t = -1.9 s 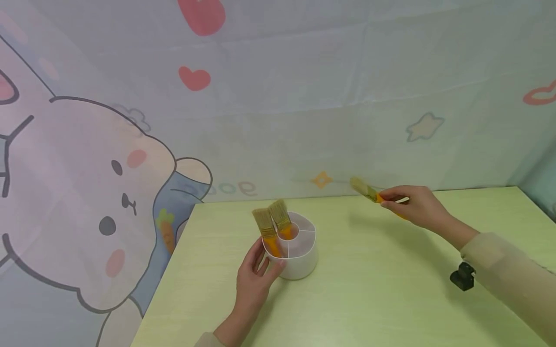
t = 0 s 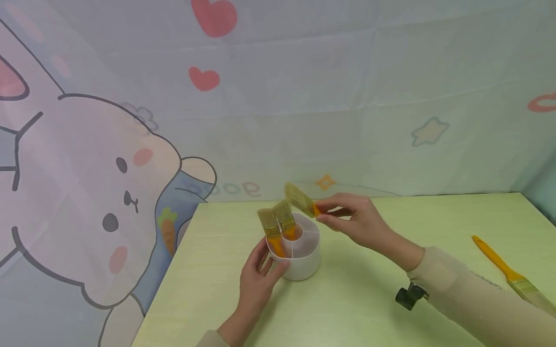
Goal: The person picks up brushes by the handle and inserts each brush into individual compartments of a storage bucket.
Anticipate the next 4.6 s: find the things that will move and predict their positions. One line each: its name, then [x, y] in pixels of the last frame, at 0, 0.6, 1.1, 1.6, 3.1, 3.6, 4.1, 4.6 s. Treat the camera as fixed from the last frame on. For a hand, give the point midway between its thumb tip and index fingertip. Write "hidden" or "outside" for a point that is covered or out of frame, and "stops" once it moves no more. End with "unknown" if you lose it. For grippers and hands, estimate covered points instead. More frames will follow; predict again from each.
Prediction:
orange-handled paintbrush: [314, 209] [293, 227] [293, 231] [297, 237] [300, 250] [299, 252] [296, 252] [293, 252]
right hand: [313, 212] [294, 220] [294, 232] [296, 237] [302, 242] [314, 237] [321, 234] [327, 232]

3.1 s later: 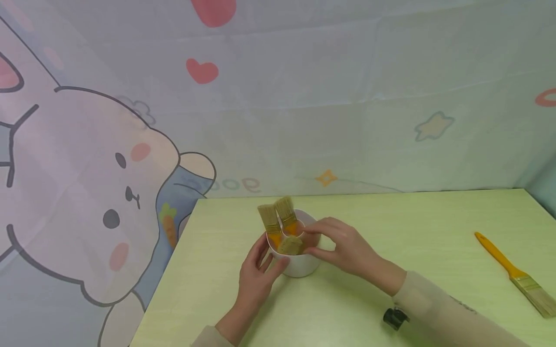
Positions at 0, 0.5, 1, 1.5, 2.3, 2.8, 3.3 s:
orange-handled paintbrush: [301, 247] [300, 249] [296, 249] [294, 249] [288, 248] [283, 247] [282, 247]
left hand: [276, 239] [276, 238] [274, 238] [273, 250] [277, 250] [274, 246] [279, 255]
right hand: [303, 239] [315, 234] [322, 231] [328, 229] [332, 228] [336, 228] [345, 225]

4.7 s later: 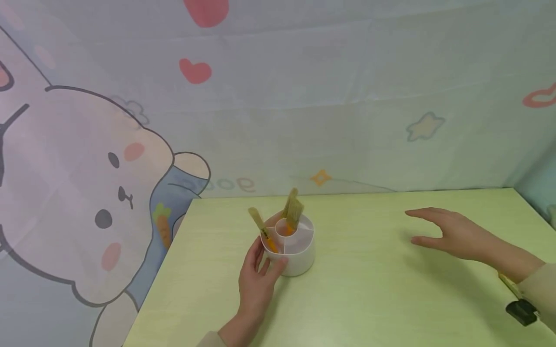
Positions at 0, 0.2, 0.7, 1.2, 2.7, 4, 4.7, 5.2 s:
orange-handled paintbrush: [505, 275] [505, 275] [505, 275] [504, 268] [448, 257] [421, 256] [391, 256] [383, 262]
right hand: [399, 224] [412, 224] [444, 231] [462, 245] [411, 249] [397, 265] [376, 266] [369, 275]

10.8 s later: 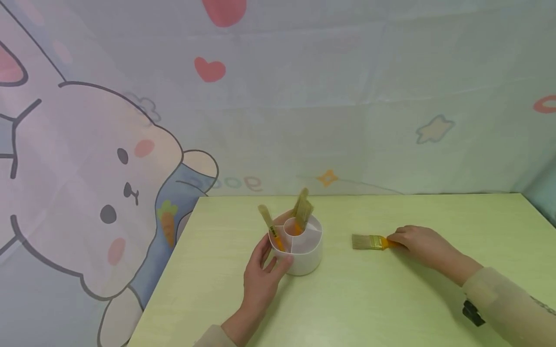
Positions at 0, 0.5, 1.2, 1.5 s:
orange-handled paintbrush: [386, 242] [369, 228] [327, 220] [311, 216]
right hand: [383, 240] [366, 229] [326, 221] [311, 219]

